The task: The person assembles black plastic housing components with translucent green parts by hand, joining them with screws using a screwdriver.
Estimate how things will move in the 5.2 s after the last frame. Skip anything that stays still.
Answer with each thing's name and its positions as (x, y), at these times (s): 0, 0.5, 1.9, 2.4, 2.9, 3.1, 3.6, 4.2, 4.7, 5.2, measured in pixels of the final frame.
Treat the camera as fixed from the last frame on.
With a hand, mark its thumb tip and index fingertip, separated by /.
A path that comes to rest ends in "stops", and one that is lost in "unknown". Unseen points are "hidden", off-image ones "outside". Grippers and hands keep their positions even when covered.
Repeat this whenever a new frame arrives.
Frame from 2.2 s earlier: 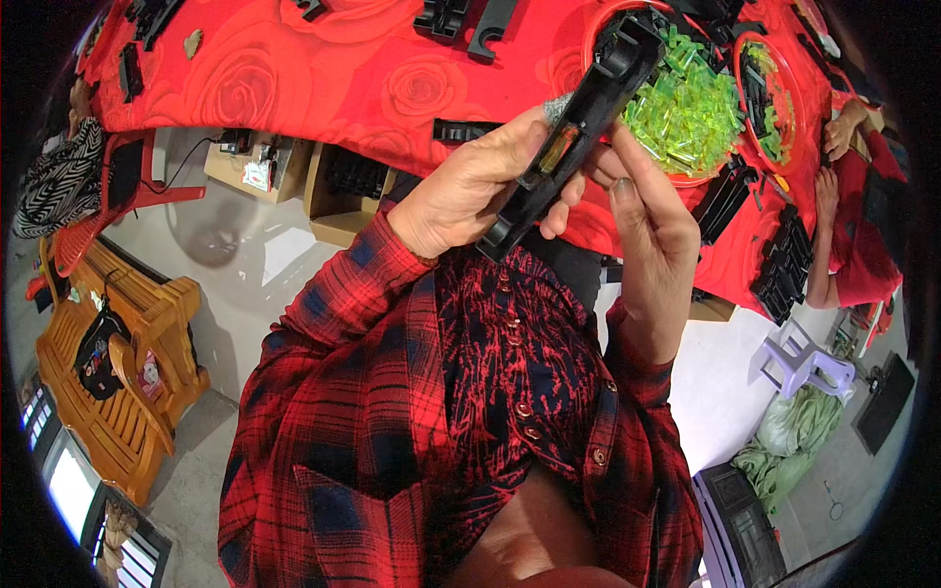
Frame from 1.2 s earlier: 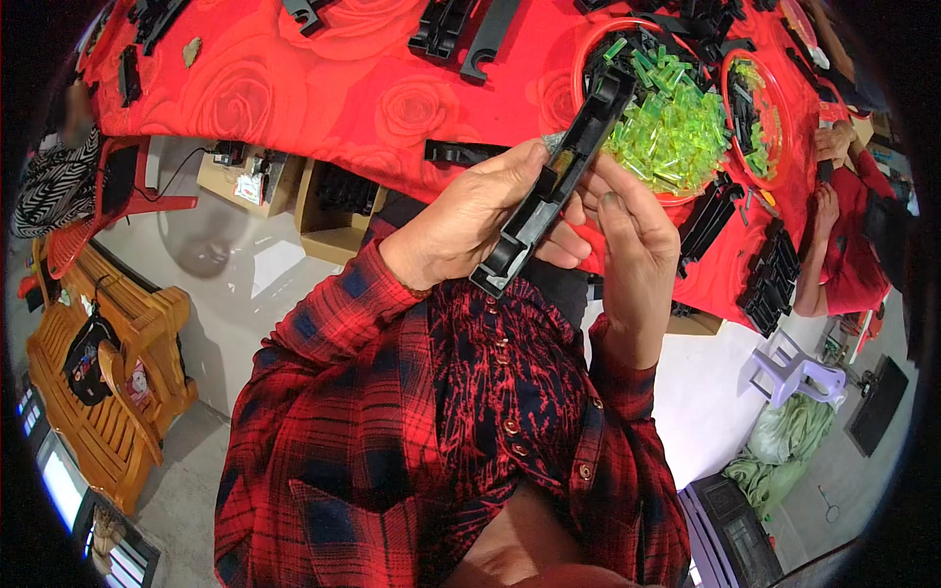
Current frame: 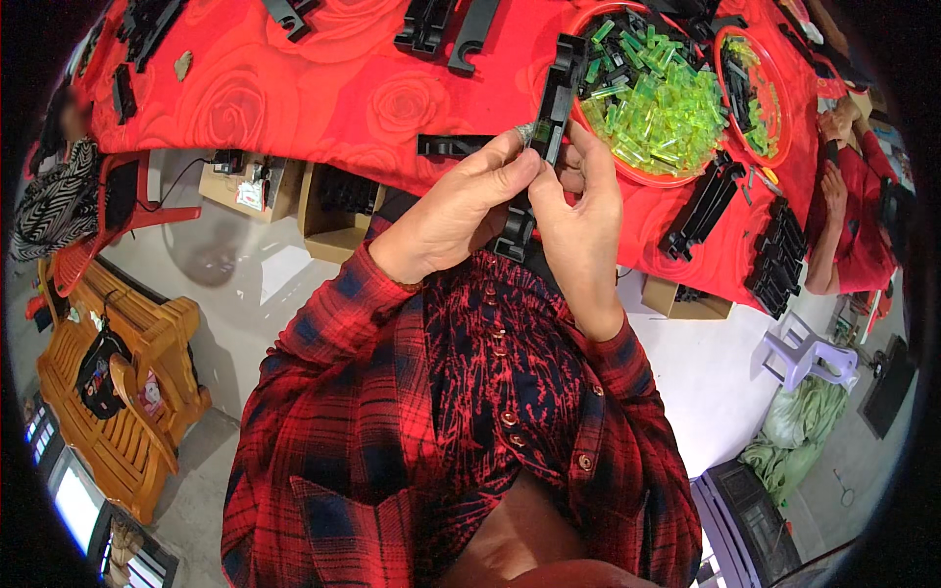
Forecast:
black plastic housing: (544, 144) (548, 140) (532, 160) (529, 171) (524, 154) (524, 152) (523, 158) (528, 165) (517, 170) (523, 174)
left hand: (532, 148)/(561, 141) (542, 165)/(559, 155) (513, 151)/(550, 168) (503, 150)/(538, 165) (495, 162)/(529, 148) (485, 159)/(520, 145) (491, 155)/(514, 156) (507, 163)/(528, 169) (509, 183)/(510, 186) (509, 186)/(514, 195)
right hand: (534, 163)/(568, 123) (525, 186)/(559, 127) (527, 194)/(539, 154) (540, 167)/(552, 154) (506, 226)/(501, 219) (509, 213)/(517, 193) (515, 208)/(519, 197) (541, 169)/(552, 162) (520, 164)/(527, 162) (571, 130)/(584, 102)

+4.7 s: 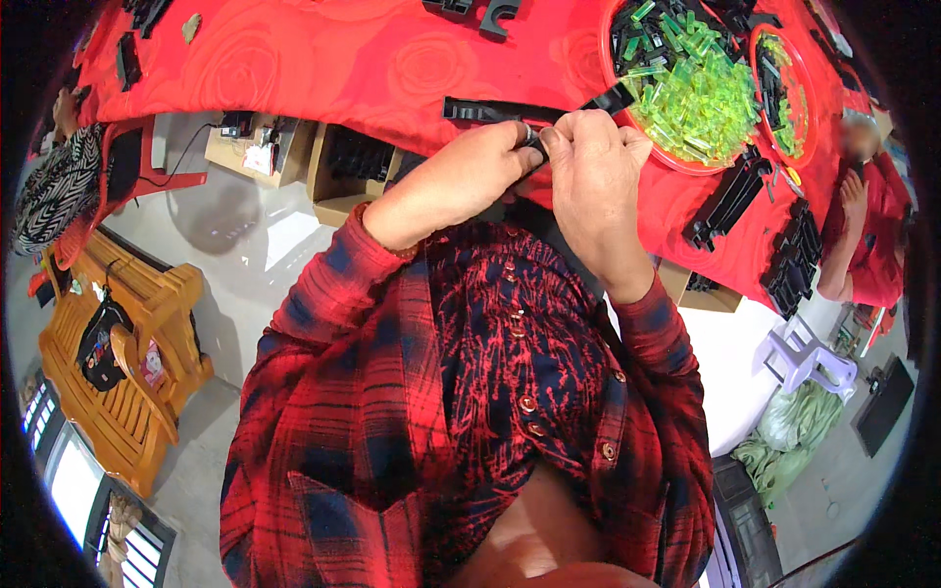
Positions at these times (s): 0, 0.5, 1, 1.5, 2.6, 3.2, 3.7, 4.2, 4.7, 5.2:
black plastic housing: (547, 141) (553, 146) (551, 151) (548, 157) (538, 166) (540, 179) (566, 140) (526, 86) (552, 106) (555, 125)
left hand: (538, 155)/(536, 158) (538, 158)/(541, 168) (540, 166)/(535, 173) (539, 171)/(527, 180) (544, 169)/(532, 183) (487, 88)/(564, 170) (457, 95)/(523, 124) (529, 89)/(547, 73) (540, 121)/(538, 120) (550, 136)/(544, 142)
right hand: (552, 135)/(560, 134) (607, 104)/(620, 77) (593, 119)/(613, 85) (588, 128)/(607, 91) (552, 167)/(584, 114) (593, 119)/(606, 86) (652, 115)/(659, 89) (580, 152)/(605, 142) (643, 80)/(639, 42) (612, 69)/(594, 42)

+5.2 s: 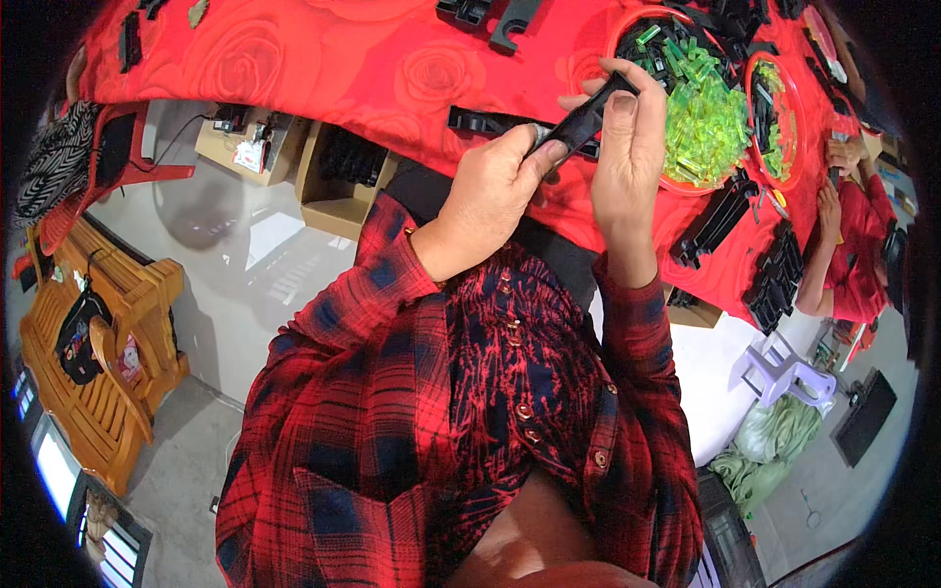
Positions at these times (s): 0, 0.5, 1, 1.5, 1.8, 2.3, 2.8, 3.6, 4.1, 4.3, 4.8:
black plastic housing: (562, 140) (553, 162) (541, 179) (535, 176) (530, 174) (531, 175) (528, 174) (508, 213) (502, 221) (500, 231) (501, 242)
left hand: (556, 150)/(548, 156) (555, 165)/(558, 176) (531, 210)/(565, 172) (508, 205)/(543, 155) (501, 201)/(535, 157) (512, 198)/(534, 156) (513, 193)/(533, 154) (487, 241)/(527, 196) (489, 246)/(517, 213) (481, 256)/(514, 222) (489, 270)/(510, 233)
right hand: (625, 91)/(608, 63) (619, 115)/(612, 94) (614, 124)/(631, 108) (564, 175)/(561, 153) (551, 174)/(555, 158) (566, 168)/(563, 150) (556, 172)/(553, 160) (536, 221)/(533, 215) (543, 217)/(533, 197) (537, 231)/(530, 216) (524, 251)/(521, 233)

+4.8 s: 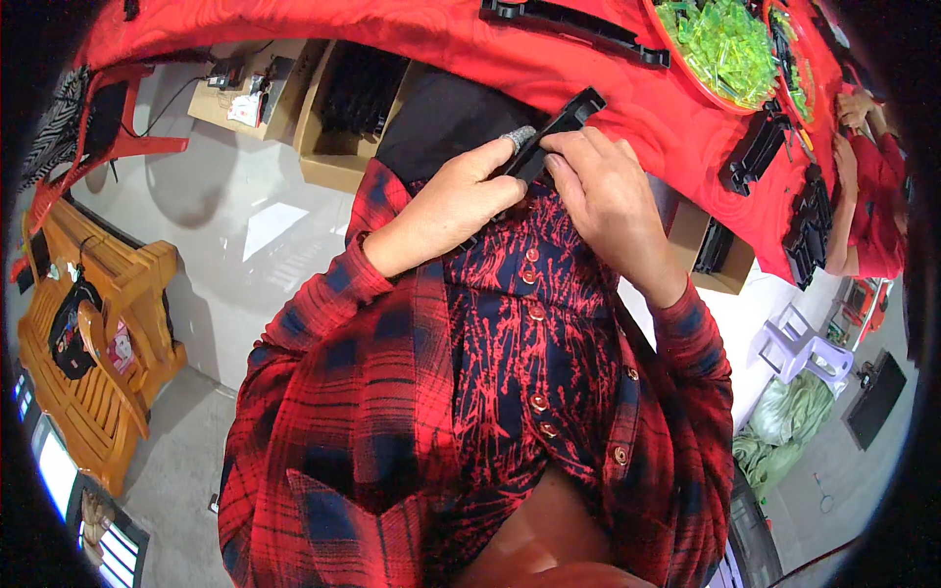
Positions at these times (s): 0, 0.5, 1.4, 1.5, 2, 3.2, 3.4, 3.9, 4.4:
black plastic housing: (529, 159) (528, 178) (533, 171) (532, 171) (532, 165) (529, 143) (530, 147) (525, 164) (539, 153)
left hand: (517, 192)/(538, 153) (514, 206)/(545, 169) (524, 191)/(543, 165) (519, 191)/(539, 166) (522, 187)/(539, 159) (513, 177)/(531, 124) (515, 185)/(540, 130) (521, 194)/(546, 153) (536, 175)/(543, 162)
right hand: (559, 166)/(554, 144) (554, 194)/(547, 174) (566, 166)/(554, 162) (567, 160)/(549, 160) (567, 150)/(547, 157) (541, 178)/(541, 161) (546, 159)/(551, 148) (548, 154)/(558, 160) (546, 171)/(554, 164)

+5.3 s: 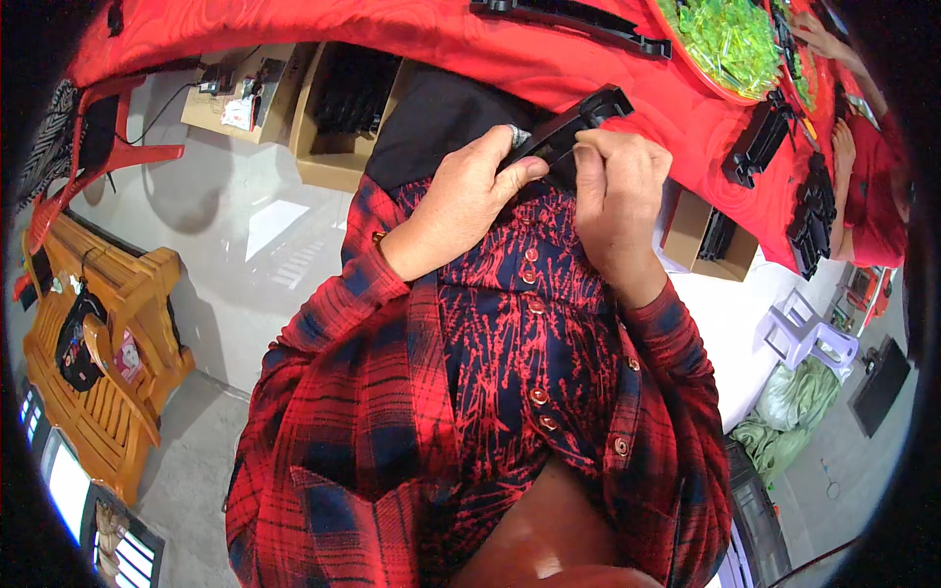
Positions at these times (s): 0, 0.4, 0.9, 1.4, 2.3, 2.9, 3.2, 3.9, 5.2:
black plastic housing: (541, 150) (541, 158) (538, 162) (526, 181) (537, 175) (537, 178) (540, 167) (521, 180) outside
black plastic housing: (575, 18) (575, 18) (575, 18) (575, 18) (575, 18) (575, 18) (575, 18) (575, 18) (383, 3)
left hand: (542, 168)/(513, 161) (541, 174)/(514, 162) (528, 171)/(513, 165) (525, 186)/(495, 178) (517, 183)/(495, 182) (524, 189)/(500, 187) (531, 177)/(513, 173) (481, 205)/(541, 156) (386, 49)/(365, 34)
right hand: (578, 157)/(582, 139) (584, 173)/(571, 152) (587, 168)/(552, 160) (574, 205)/(542, 204) (606, 147)/(593, 112) (574, 150)/(576, 140) (589, 129)/(588, 121) (603, 103)/(596, 109) (599, 6)/outside

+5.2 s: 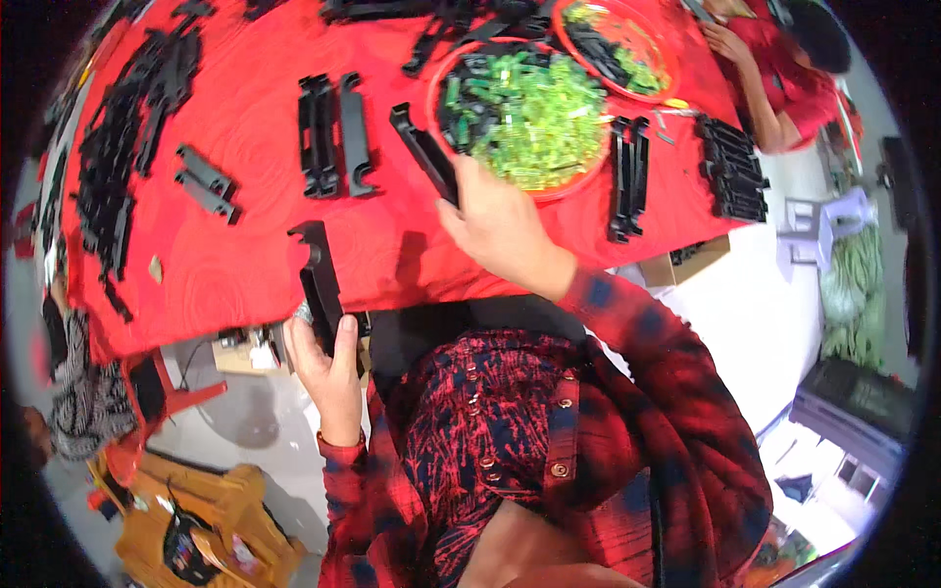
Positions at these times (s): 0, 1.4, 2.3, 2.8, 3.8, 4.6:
black plastic housing: (435, 165) (404, 157) stops
black plastic housing: (321, 290) (403, 270) (406, 267) stops
yellow-handled screwdriver: (673, 104) (669, 111) (688, 116) (479, 223) (431, 246) (425, 249)
left hand: (341, 319)/(323, 314) (403, 298)/(377, 290) (413, 292)/(394, 267) (425, 285)/(401, 260) (415, 289)/(397, 274) (416, 288)/(398, 275)
right hand: (442, 203)/(461, 171) (681, 112)/(675, 101) (705, 121)/(698, 110) (507, 215)/(504, 204) (451, 236)/(463, 231) (446, 238)/(464, 233)

